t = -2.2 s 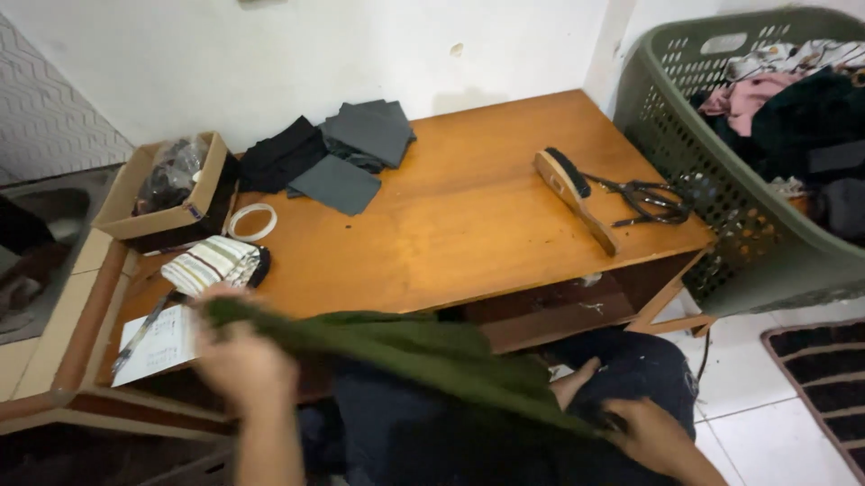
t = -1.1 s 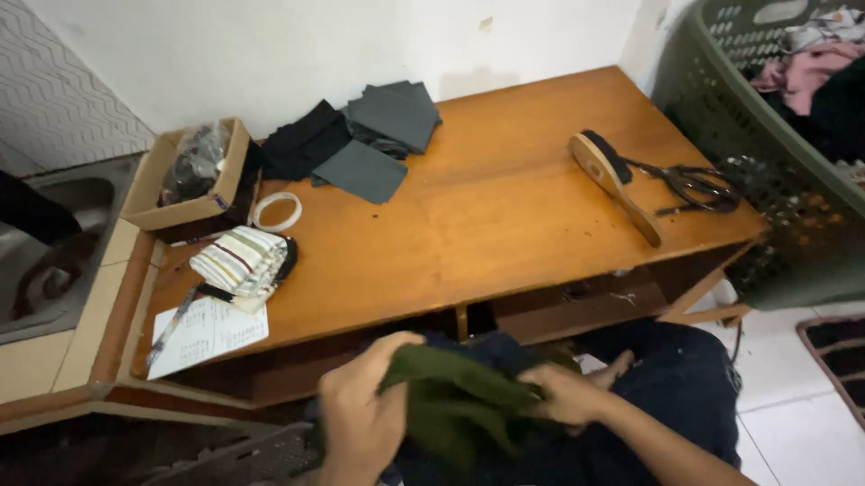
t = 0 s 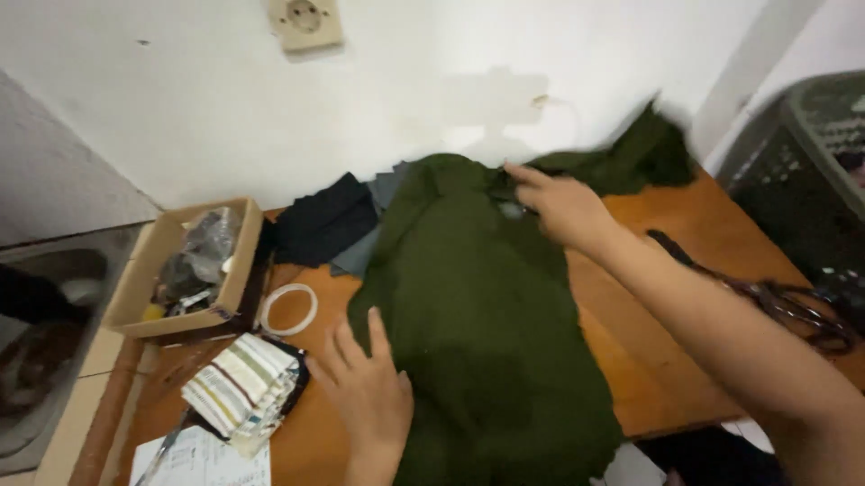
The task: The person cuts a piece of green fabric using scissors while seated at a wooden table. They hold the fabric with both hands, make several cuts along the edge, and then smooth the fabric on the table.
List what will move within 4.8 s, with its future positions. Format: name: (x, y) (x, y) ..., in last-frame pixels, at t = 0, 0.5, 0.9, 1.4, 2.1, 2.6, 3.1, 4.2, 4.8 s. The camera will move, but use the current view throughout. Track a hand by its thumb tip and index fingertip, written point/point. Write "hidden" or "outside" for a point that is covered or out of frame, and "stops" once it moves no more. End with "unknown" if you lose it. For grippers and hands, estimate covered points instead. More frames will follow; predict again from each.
green fabric: (487, 311) (502, 296) (508, 286) (518, 280) (527, 318) (525, 324) (520, 347) (546, 428) (546, 334)
small black thread snips: (649, 273) (655, 432) outside outside outside outside outside outside outside
left hand: (398, 369)/(375, 313) (601, 292)/(582, 243) (563, 210)/(536, 179) (558, 190)/(561, 182) (621, 343)/(613, 282) (616, 452)/(599, 444) outside/(490, 483) outside (545, 297)/(523, 258)
right hand: (546, 211)/(535, 206) (610, 470)/(646, 447) (665, 446)/(661, 435) outside outside outside outside outside outside

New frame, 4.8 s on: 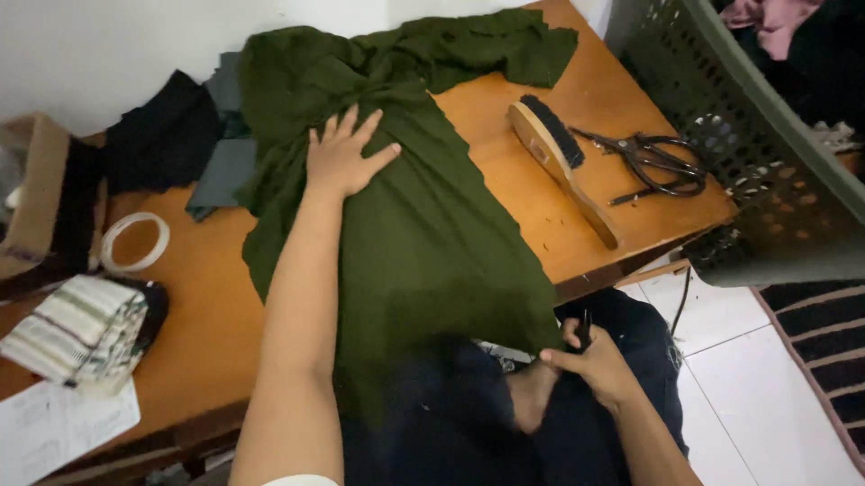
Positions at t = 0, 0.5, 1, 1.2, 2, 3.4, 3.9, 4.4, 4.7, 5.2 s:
green fabric: (399, 189) (385, 169) (379, 176) (390, 200) (395, 250) (395, 267) (397, 265) (393, 277) (391, 264) (394, 224)
small black thread snips: (584, 331) (579, 315) (589, 328) (613, 359) (613, 425) (625, 471) (617, 478) outside (617, 482) (637, 167)
left hand: (397, 152)/(376, 114) (360, 108)/(353, 84) (488, 351)/(479, 373) (523, 410)/(533, 387) (440, 478)/(465, 443) (539, 430)/(521, 402) (558, 460)/(535, 413) (570, 468)/(577, 452) (567, 466)/(567, 455) (571, 478)/(573, 471)
right hand: (547, 361)/(581, 351) (544, 330)/(571, 335) (552, 330)/(573, 346) (567, 356)/(588, 374) (562, 427)/(595, 433) (567, 463)/(612, 477) (596, 458)/(602, 474) (623, 476)/outside (622, 442)/(593, 445) (632, 171)/(645, 144)

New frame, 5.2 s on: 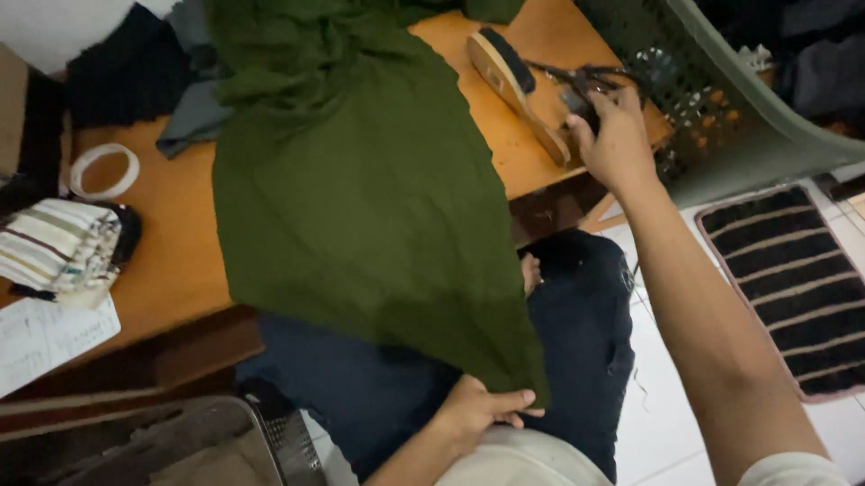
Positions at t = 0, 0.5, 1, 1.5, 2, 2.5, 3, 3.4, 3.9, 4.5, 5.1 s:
green fabric: (365, 169) (364, 172) (366, 152) (376, 189) (381, 196) (373, 205) (373, 204) (370, 211) stops
large black scissors: (595, 80) (592, 85) (679, 11) (639, 431) (634, 452) (626, 452) (623, 454) (621, 456) (628, 462) (617, 443) (614, 443)
small black thread snips: (578, 105) (544, 110) stops
left hand: (526, 400)/(529, 397) (525, 409)/(529, 393) (533, 402)/(537, 392) (560, 389)/(564, 389) (575, 391)/(574, 383) (571, 386)/(564, 367) (568, 386)/(565, 372) (569, 388)/(567, 375) (568, 386)/(562, 367) (573, 393)/(570, 379) (570, 393)/(570, 384)
right hand: (579, 119)/(590, 95) (614, 108)/(604, 74) (665, 22)/outside (698, 463)/(594, 407) (681, 462)/(590, 438) (670, 458)/(590, 441) (663, 460)/(591, 445) (647, 452)/(590, 447) (672, 472)/(589, 442) (655, 441)/(581, 436) (643, 437)/(581, 436)

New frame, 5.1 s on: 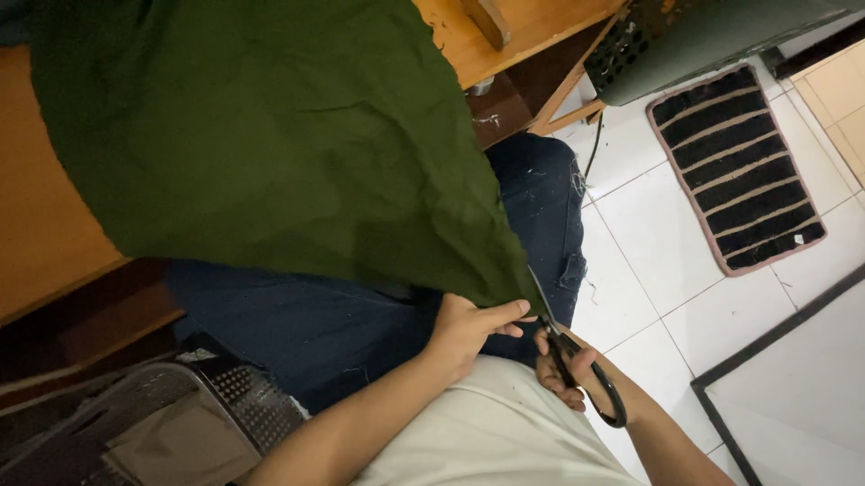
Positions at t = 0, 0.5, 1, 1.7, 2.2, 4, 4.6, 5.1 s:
green fabric: (264, 121) (266, 121) (287, 91) (280, 73) (283, 77) outside outside outside
large black scissors: (569, 351) (567, 348) (641, 132) outside outside stops
left hand: (523, 311)/(524, 300) (523, 314)/(524, 303) (518, 298)/(517, 279) (513, 294)/(515, 280) (504, 295)/(509, 277) outside outside (70, 280)/(50, 266)
right hand: (599, 347)/(536, 350) (588, 337)/(538, 350) (617, 169)/(659, 115) outside (534, 358)/(476, 263) unknown

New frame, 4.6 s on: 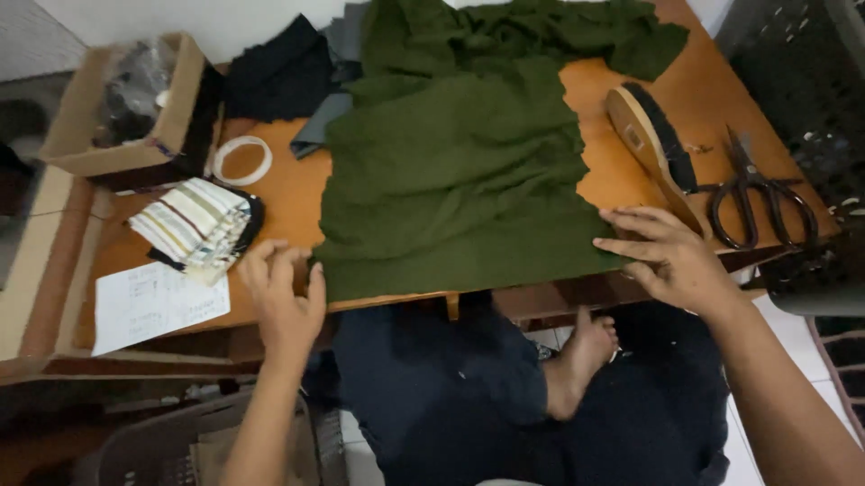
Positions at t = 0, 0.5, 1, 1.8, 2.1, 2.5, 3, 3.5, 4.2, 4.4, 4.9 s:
green fabric: (459, 155) (464, 162) (452, 167) (455, 167) (454, 169) (452, 171) (457, 177) (455, 168) stops
left hand: (319, 271)/(310, 254) (346, 328)/(342, 315) (320, 317)/(327, 295) (324, 317)/(322, 315) (325, 312)/(315, 308) (339, 326)/(338, 319) (339, 318)/(338, 313) (362, 329)/(358, 310) (357, 309)/(364, 301) (365, 320)/(366, 302) (353, 302)/(348, 292)
right hand: (625, 272)/(598, 245) (632, 261)/(629, 258) (611, 279)/(595, 262) (608, 262)/(603, 245) (616, 279)/(602, 267) (608, 285)/(605, 275) (613, 269)/(608, 258) (599, 287)/(596, 267) (596, 276)/(589, 264) (588, 289)/(587, 268) (591, 266)/(591, 254)

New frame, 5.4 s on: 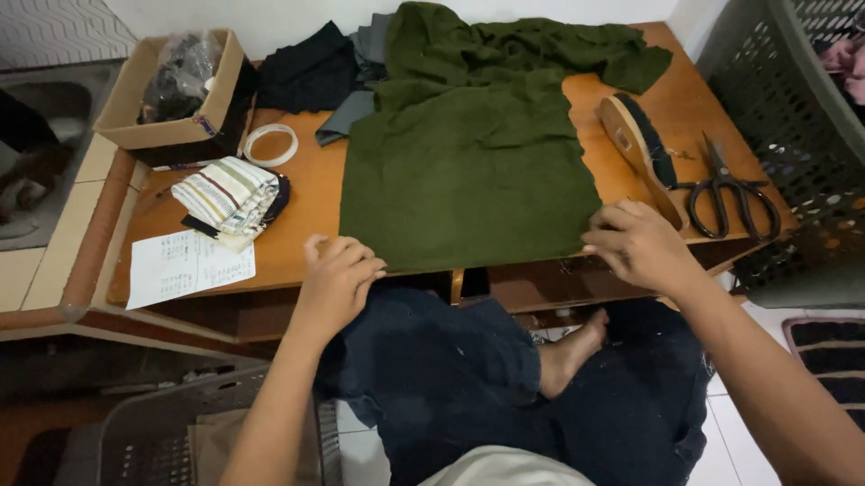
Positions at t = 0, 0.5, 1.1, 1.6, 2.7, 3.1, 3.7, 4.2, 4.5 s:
left hand: (378, 269)/(383, 267) (368, 254)/(376, 248) (372, 260)/(371, 251) (388, 269)/(383, 249) (367, 252)/(372, 252) (382, 267)/(375, 257) (341, 257)/(343, 248) (390, 271)/(391, 261) (375, 257)/(371, 245)
right hand: (586, 245)/(583, 240) (601, 225)/(593, 231) (598, 228)/(602, 228) (587, 240)/(589, 226) (593, 230)/(591, 230) (600, 225)/(588, 223) (596, 243)/(593, 233) (601, 227)/(596, 223) (598, 230)/(589, 215)

